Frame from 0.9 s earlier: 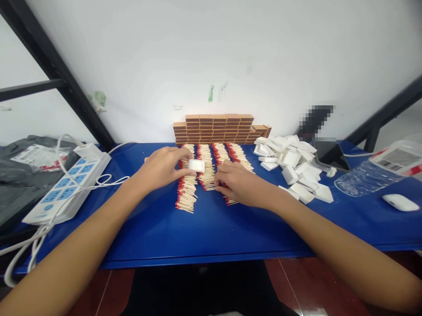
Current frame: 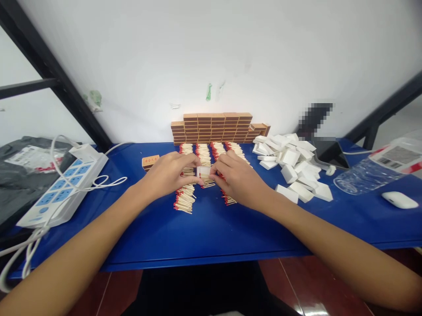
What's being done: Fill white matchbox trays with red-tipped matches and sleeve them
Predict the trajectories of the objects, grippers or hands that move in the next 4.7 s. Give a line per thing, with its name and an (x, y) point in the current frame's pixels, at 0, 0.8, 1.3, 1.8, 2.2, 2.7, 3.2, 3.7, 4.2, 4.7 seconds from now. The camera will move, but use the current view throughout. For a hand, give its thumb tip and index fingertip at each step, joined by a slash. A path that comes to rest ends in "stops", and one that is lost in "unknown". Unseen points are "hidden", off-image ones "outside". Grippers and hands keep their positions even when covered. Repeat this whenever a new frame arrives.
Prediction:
white matchbox tray: (204, 172) (197, 166) (204, 172) (200, 167) (200, 166) (199, 168) (205, 170) (198, 165) stops
red-tipped match: hidden (208, 188) (208, 188) (211, 190) (210, 188) (207, 182) (206, 170) hidden hidden hidden
left hand: (204, 183)/(198, 167) (194, 174)/(190, 160) (205, 184)/(200, 169) (197, 176)/(192, 162) (197, 176)/(192, 162) (196, 177)/(192, 164) (206, 183)/(199, 167) (195, 173)/(188, 160) stops
right hand: (212, 173)/(213, 177) (213, 186)/(215, 189) (214, 172)/(214, 176) (217, 186)/(216, 188) (213, 186)/(214, 186) (212, 181)/(213, 185) (214, 170)/(213, 172) (215, 184)/(217, 186) stops

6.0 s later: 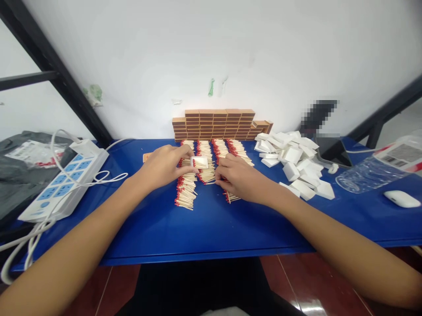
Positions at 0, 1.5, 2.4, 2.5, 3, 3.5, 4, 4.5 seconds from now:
white matchbox tray: (200, 162) (201, 164) (201, 164) (200, 164) (201, 165) (206, 170) (200, 162) (201, 163)
left hand: (196, 171)/(190, 156) (198, 171)/(192, 157) (196, 171)/(191, 158) (196, 171)/(192, 158) (197, 172)/(192, 159) (207, 182)/(200, 165) (196, 169)/(191, 156) (197, 171)/(191, 157)
right hand: (217, 180)/(219, 183) (216, 172)/(216, 175) (213, 179)/(212, 182) (213, 179)/(211, 181) (212, 181)/(214, 185) (214, 167)/(215, 171) (212, 179)/(212, 181) (212, 182)/(212, 184)

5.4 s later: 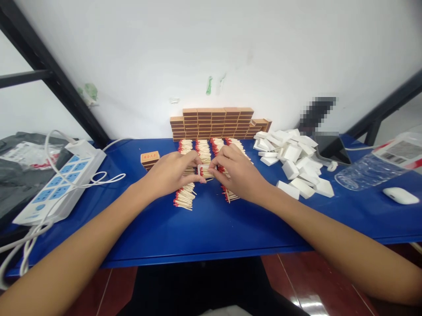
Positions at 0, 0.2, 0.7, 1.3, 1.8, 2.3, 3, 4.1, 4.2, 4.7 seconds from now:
white matchbox tray: (205, 169) (202, 165) (198, 163) (199, 164) (205, 171) (199, 165) (201, 165) (205, 169) (203, 167) (199, 162)
red-tipped match: hidden hidden hidden hidden hidden hidden (206, 183) (205, 168) hidden hidden
left hand: (206, 182)/(199, 167) (200, 175)/(192, 161) (195, 171)/(190, 158) (195, 172)/(189, 159) (207, 183)/(199, 167) (196, 173)/(189, 160) (197, 174)/(190, 161) (205, 181)/(197, 165) (204, 178)/(195, 163) (195, 169)/(189, 157)
right hand: (212, 168)/(212, 171) (212, 169)/(213, 171) (211, 180)/(208, 180) (211, 175)/(211, 179) (213, 167)/(213, 171) (210, 179)/(210, 183) (207, 181)/(207, 183) (212, 167)/(212, 170) (213, 167)/(212, 170) (210, 179)/(210, 177)

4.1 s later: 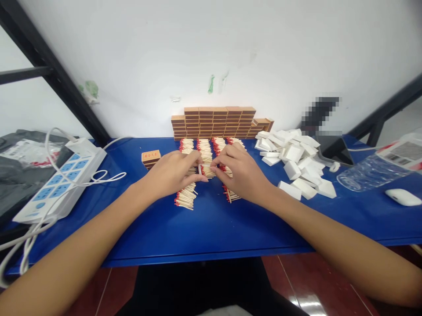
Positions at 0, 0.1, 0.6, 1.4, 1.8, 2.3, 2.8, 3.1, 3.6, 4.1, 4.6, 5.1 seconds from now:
white matchbox tray: (206, 169) (204, 166) (200, 162) (205, 166) (206, 169) (206, 169) (205, 167) (204, 164) (206, 167) (206, 165) (201, 160) (201, 161)
red-tipped match: hidden hidden hidden hidden (207, 181) (207, 181) (207, 181) (216, 203) (207, 160) hidden hidden hidden
left hand: (206, 180)/(198, 165) (205, 177)/(196, 162) (195, 168)/(189, 156) (204, 178)/(197, 164) (208, 180)/(200, 166) (209, 181)/(201, 167) (206, 177)/(197, 164) (202, 174)/(194, 160) (208, 178)/(200, 165) (208, 175)/(199, 162) (198, 166)/(191, 155) (199, 167)/(191, 156)
right hand: (214, 166)/(213, 170) (214, 166)/(214, 169) (211, 178)/(211, 177) (215, 167)/(216, 169) (215, 167)/(214, 171) (214, 166)/(214, 170) (217, 168)/(215, 172) (216, 206)/(217, 208) (213, 162)/(209, 161) (213, 161)/(215, 163) (211, 182)/(210, 184) (212, 182)/(212, 185)

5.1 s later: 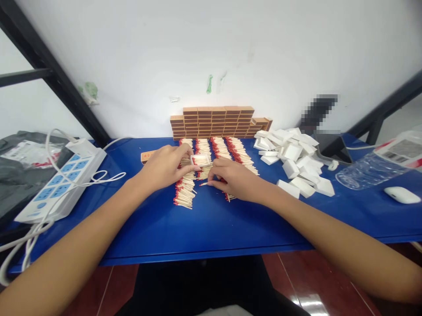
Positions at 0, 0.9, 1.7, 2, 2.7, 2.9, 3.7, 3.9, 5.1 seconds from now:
white matchbox tray: (200, 161) (207, 167) (195, 153) (198, 156) (198, 158) (198, 157) (199, 157) (199, 158) (207, 166)
red-tipped match: (205, 183) (208, 167) hidden hidden hidden hidden hidden hidden hidden
red-tipped match: hidden hidden hidden hidden (204, 183) (204, 183) (204, 183) (203, 184) (208, 164)
left hand: (198, 167)/(190, 156) (208, 177)/(201, 164) (192, 159)/(186, 150) (195, 163)/(189, 153) (195, 164)/(189, 153) (195, 163)/(190, 153) (195, 163)/(189, 153) (195, 164)/(190, 154) (206, 176)/(201, 163)
right hand: (211, 181)/(211, 184) (214, 166)/(217, 168) (210, 179)/(213, 178) (210, 179)/(214, 179) (209, 179)/(210, 181) (209, 176)/(209, 179) (209, 178)/(212, 182) (208, 181)/(211, 183) (214, 163)/(216, 167)

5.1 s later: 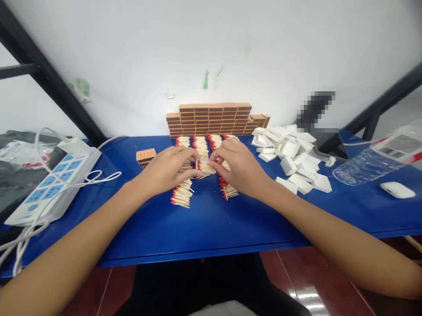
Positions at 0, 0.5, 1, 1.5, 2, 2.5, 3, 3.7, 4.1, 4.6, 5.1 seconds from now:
white matchbox tray: (204, 164) (196, 158) (198, 158) (197, 158) (197, 159) (203, 165) (197, 159) (198, 158) (198, 159) (201, 163) (196, 157)
red-tipped match: hidden hidden hidden (203, 180) (204, 181) (204, 165) hidden hidden hidden hidden hidden
left hand: (203, 174)/(198, 161) (194, 163)/(187, 153) (194, 164)/(187, 153) (194, 164)/(187, 154) (194, 165)/(187, 154) (204, 177)/(196, 162) (194, 165)/(187, 154) (195, 165)/(188, 154) (195, 166)/(188, 154) (200, 172)/(192, 159) (192, 165)/(185, 153)
right hand: (211, 161)/(213, 165) (209, 177)/(209, 179) (208, 176)/(209, 178) (209, 176)/(211, 179) (209, 176)/(210, 180) (210, 164)/(211, 169) (208, 174)/(207, 177) (207, 177)/(208, 180) (206, 177)/(208, 181) (209, 164)/(210, 168) (207, 169)/(208, 172)

